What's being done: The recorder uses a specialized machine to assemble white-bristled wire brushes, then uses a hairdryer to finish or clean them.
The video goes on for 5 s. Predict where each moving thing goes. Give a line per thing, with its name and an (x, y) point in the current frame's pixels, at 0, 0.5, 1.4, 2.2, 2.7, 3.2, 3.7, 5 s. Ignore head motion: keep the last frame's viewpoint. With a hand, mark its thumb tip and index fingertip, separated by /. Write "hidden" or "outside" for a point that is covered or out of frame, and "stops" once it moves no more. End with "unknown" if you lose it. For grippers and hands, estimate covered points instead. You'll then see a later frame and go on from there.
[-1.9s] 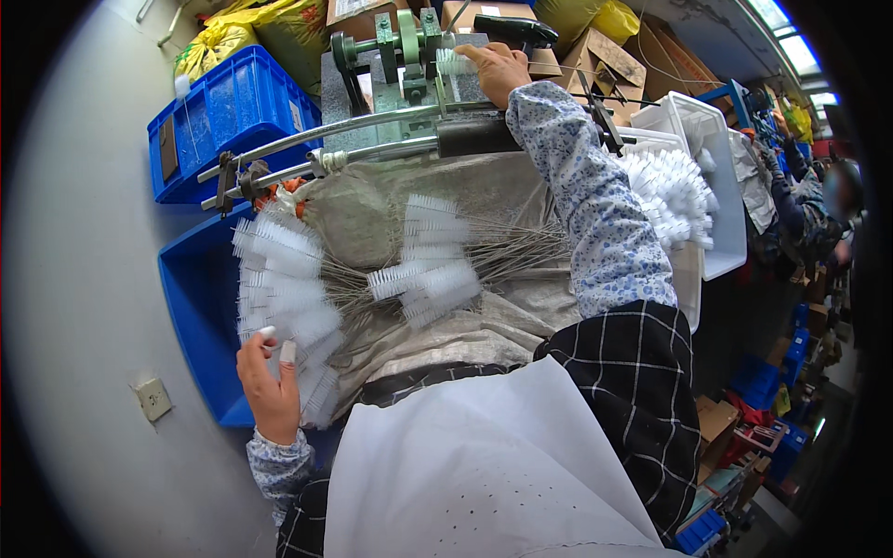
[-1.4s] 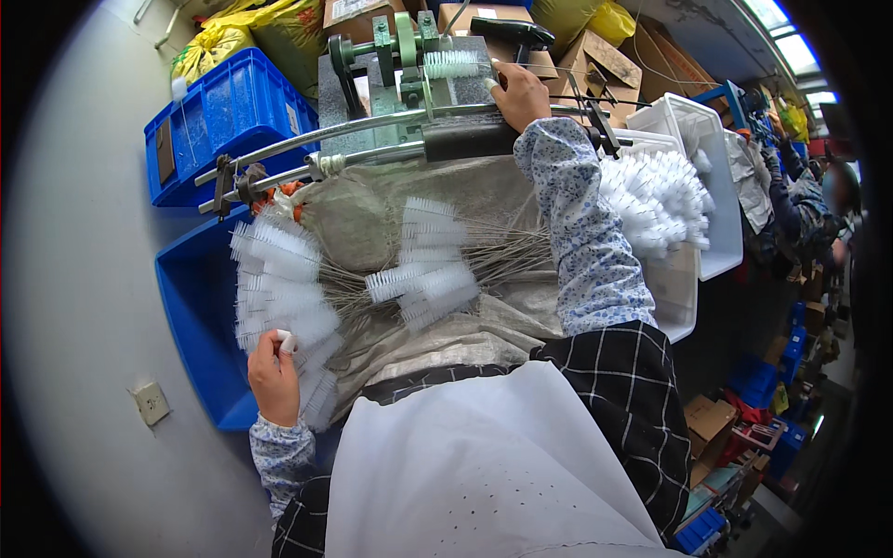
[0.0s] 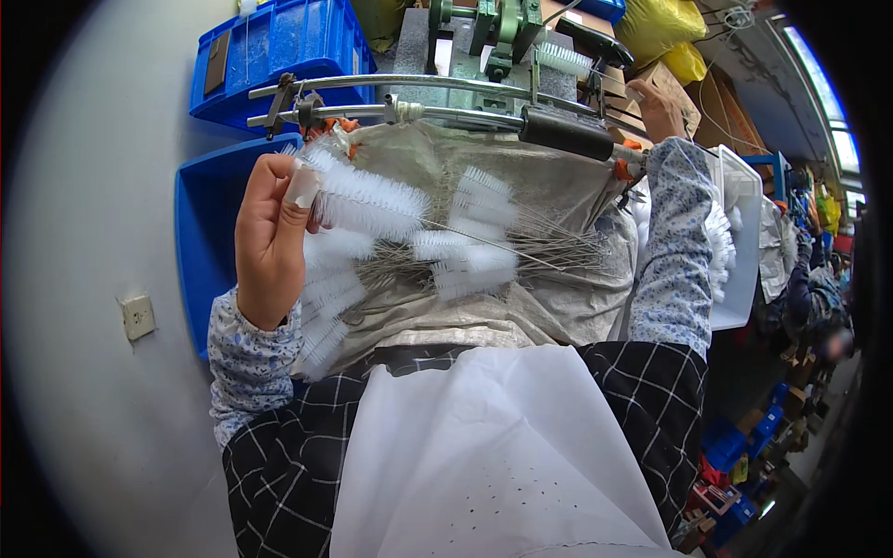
white-bristled wire brush: (564, 60) (602, 65) (460, 160) stops
white-bristled wire brush: (370, 206) (377, 202) (555, 61) (547, 62) (546, 61) (551, 57) (503, 47) (551, 123)
white-bristled wire brush: hidden hidden (349, 245) (211, 247) (219, 254) (241, 236) (220, 247) (436, 205)
sliding machine carriage with black grip: (565, 135) (565, 135) (565, 135) (565, 135) (565, 135) (561, 131) (503, 122) (556, 133)
left hand: (303, 184)/(308, 182) (313, 175)/(324, 174) (317, 250)/(313, 239) (152, 280)/(144, 255) (160, 280)/(152, 257) (177, 261)/(168, 239) (161, 268)/(151, 244) (369, 193)/(367, 176)
right hand: (635, 96)/(627, 82) (656, 114)/(649, 110) (576, 78)/(567, 59) (563, 71)/(559, 56) (566, 75)/(556, 55) (582, 89)/(596, 68) (544, 75)/(551, 61) (639, 149)/(624, 132)

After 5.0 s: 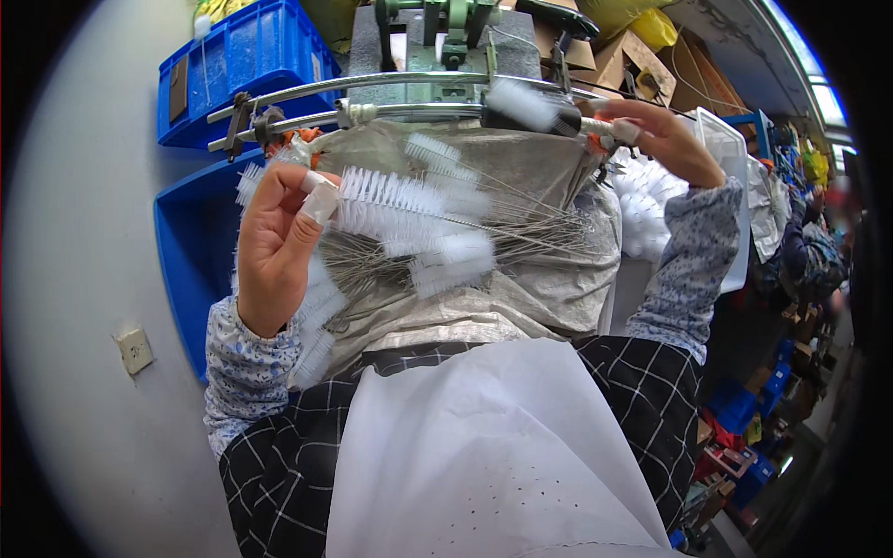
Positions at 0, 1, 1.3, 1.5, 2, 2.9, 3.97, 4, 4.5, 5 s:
white-bristled wire brush: (393, 206) (518, 39) (517, 37) (514, 37) (512, 38) (508, 39) (510, 34) (511, 35) (472, 31) (463, 29)
white-bristled wire brush: hidden (282, 261) (281, 247) (282, 248) (199, 252) hidden hidden hidden (281, 259) (285, 263)
sliding machine carriage with black grip: (532, 117) (532, 117) (532, 117) (532, 117) (532, 117) (532, 117) (523, 111) (523, 112) (474, 110) (462, 107)
left hand: (322, 203)/(321, 185) (252, 269)/(247, 262) (236, 251)/(235, 235) (240, 254)/(234, 237) (150, 265)/(153, 251) (479, 122)/(467, 113) (473, 134)/(462, 122) (466, 143)/(457, 130) (255, 274)/(245, 250) (250, 270)/(247, 270)
right hand: (619, 123)/(601, 106) (543, 53)/(532, 36) (546, 51)/(522, 31) (535, 45)/(524, 32) (527, 47)/(516, 34) (522, 45)/(516, 34) (556, 63)/(566, 37) (556, 65)/(566, 41) (512, 57)/(518, 39) (504, 55)/(510, 40)

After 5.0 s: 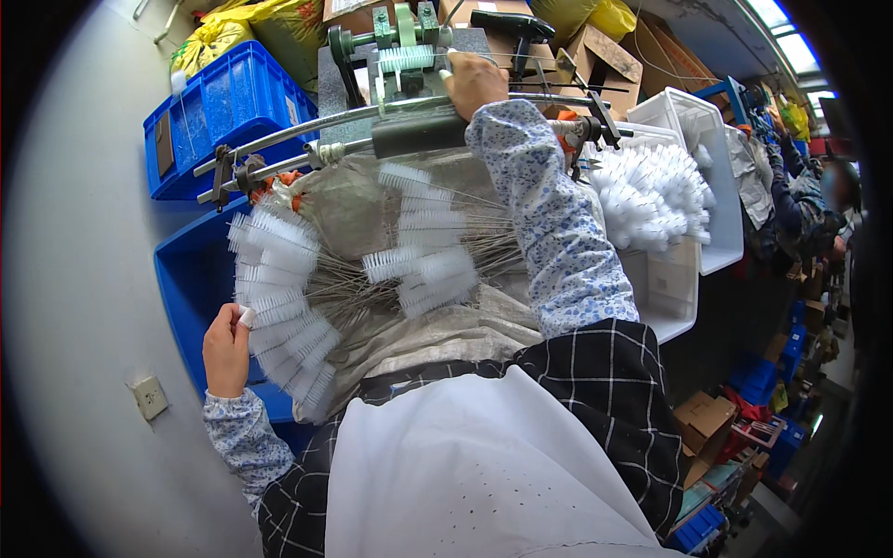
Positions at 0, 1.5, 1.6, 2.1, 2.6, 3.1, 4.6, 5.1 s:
white-bristled wire brush: (276, 307) (427, 140) (476, 71) (458, 60) (457, 61) (463, 54) (465, 53) (488, 87)
white-bristled wire brush: hidden hidden hidden (309, 342) (307, 346) (289, 350) (240, 292) (346, 245)
sliding machine carriage with black grip: (419, 134) (480, 129) stops
left hand: (245, 317)/(242, 317) (278, 291)/(274, 272) (264, 328)/(259, 310) (292, 370)/(289, 364) (290, 379)/(283, 373) (265, 367)/(265, 375) (174, 317)/(187, 294) (285, 245)/(306, 249)
right hand: (448, 77)/(452, 60) (448, 152)/(431, 128) (489, 88)/(476, 66) (478, 67)/(466, 52) (478, 67)/(465, 54) (497, 71)/(487, 40) (529, 55)/(520, 39) (562, 97)/(549, 87)

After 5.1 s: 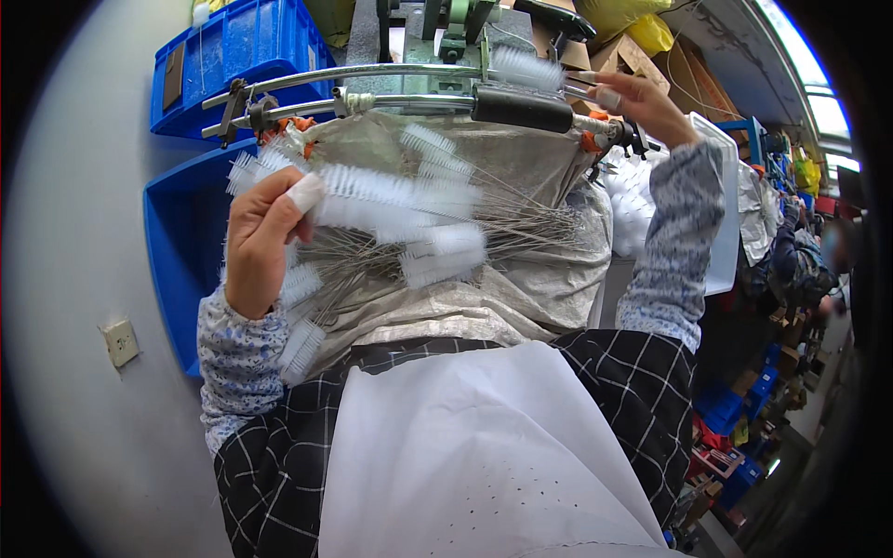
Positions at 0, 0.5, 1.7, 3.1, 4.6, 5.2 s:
white-bristled wire brush: (368, 199) (505, 60) (499, 33) (507, 35) hidden hidden
white-bristled wire brush: hidden hidden (222, 293) (320, 214) (503, 37) (506, 33)
white-bristled wire brush: hidden hidden hidden hidden (263, 298) (196, 290)
sliding machine carriage with black grip: (523, 110) (523, 110) (504, 109) (514, 109) stops
left hand: (300, 190)/(322, 198) (283, 268)/(276, 250) (182, 311)/(191, 312) (232, 213)/(253, 217) (238, 305)/(233, 313) (156, 302)/(152, 290)
right hand: (600, 95)/(587, 83) (518, 84)/(508, 63) (534, 60)/(543, 41) (578, 56)/(565, 45) (530, 51)/(517, 30) (542, 62)/(551, 41)

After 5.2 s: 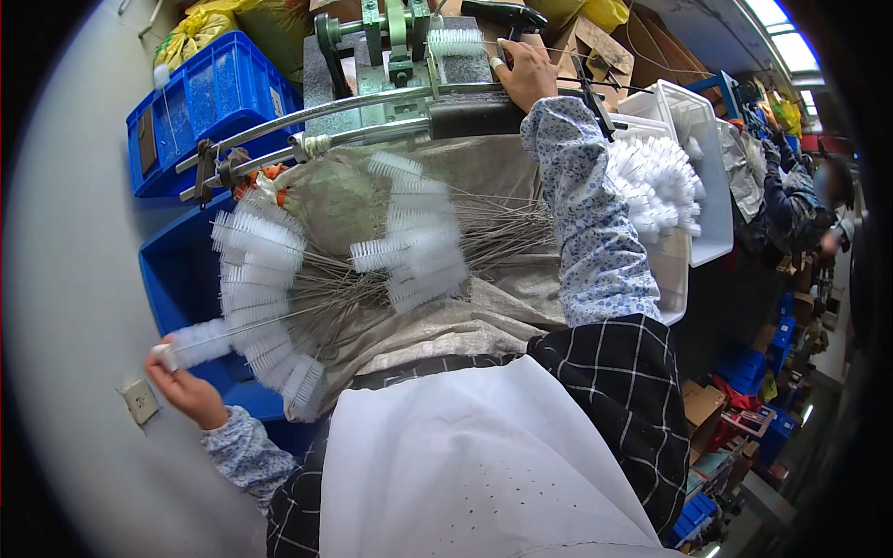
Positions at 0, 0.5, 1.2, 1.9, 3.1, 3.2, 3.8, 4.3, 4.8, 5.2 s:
white-bristled wire brush: (456, 42) (374, 52) (463, 42) (500, 38) hidden hidden hidden hidden hidden hidden
white-bristled wire brush: (199, 343) (157, 375) (208, 289) (292, 264) (453, 46) (451, 44) (448, 45) (386, 49) (373, 51) (445, 45)
white-bristled wire brush: hidden hidden hidden hidden (261, 342) (256, 338) (124, 381) (127, 376) (139, 356) (171, 316)
sliding machine carriage with black grip: (476, 117) (384, 129) (475, 119) (475, 119) (475, 119) (475, 119) (467, 120) (399, 127) (388, 130) (466, 120)
left hand: (164, 359)/(159, 348) (127, 384)/(115, 372) (159, 307)/(151, 287) (230, 273)/(225, 251) (226, 342)/(228, 341) (218, 335)/(221, 332) (98, 401)/(90, 385) (101, 401)/(91, 381) (103, 382)/(92, 360) (124, 344)/(118, 322)
right hand: (497, 64)/(502, 40) (421, 66)/(425, 49) (529, 42)/(525, 26) (562, 53)/(557, 48) (480, 55)/(465, 37) (485, 50)/(457, 33) (488, 63)/(494, 42) (429, 68)/(435, 45) (415, 68)/(421, 46) (487, 65)/(489, 49)

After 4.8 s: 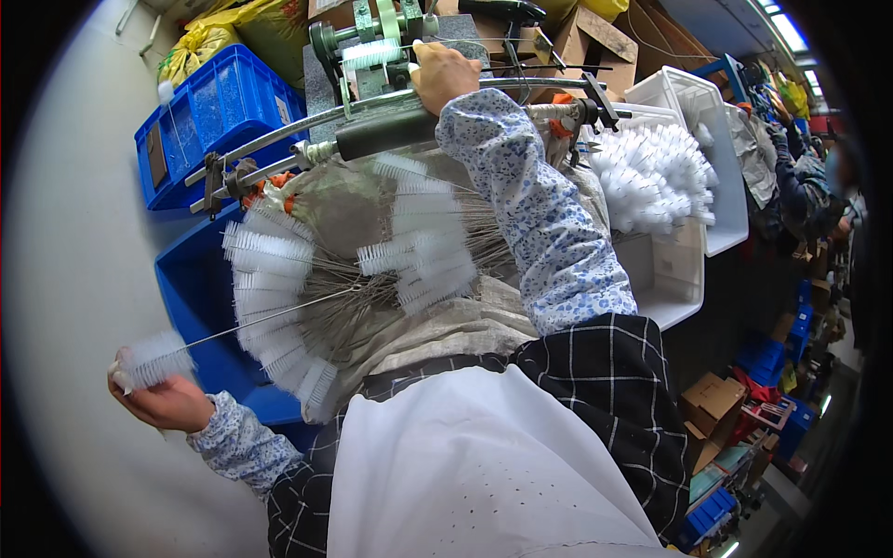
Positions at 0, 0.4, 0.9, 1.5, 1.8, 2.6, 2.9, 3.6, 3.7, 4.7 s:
white-bristled wire brush: (373, 54) (445, 44) (503, 24) hidden hidden hidden hidden hidden hidden hidden
white-bristled wire brush: (156, 359) (187, 320) (261, 252) (462, 50) (447, 46) (446, 41) (421, 45) (387, 52) (400, 48) (419, 129)
white-bristled wire brush: hidden hidden hidden hidden (281, 345) (231, 338) (169, 383) (200, 352) (198, 352) (272, 263)
sliding machine carriage with black grip: (386, 134) (466, 119) (471, 117) (471, 117) (471, 117) (467, 116) (436, 123) (402, 130) (416, 124) hidden
left hand: (121, 383)/(110, 364) (141, 347)/(136, 328) (198, 263)/(200, 241) (217, 322)/(209, 314) (251, 354)/(249, 349) (201, 354)/(200, 346) (141, 410)/(132, 393) (153, 376)/(149, 358) (153, 378)/(149, 359) (221, 275)/(218, 247)
right hand: (416, 69)/(420, 46) (488, 62)/(489, 45) (567, 45)/(551, 35) (490, 59)/(478, 43) (465, 52)/(457, 37) (490, 61)/(497, 35) (464, 61)/(469, 41) (431, 67)/(434, 46) (444, 64)/(447, 43) (503, 112)/(480, 96)

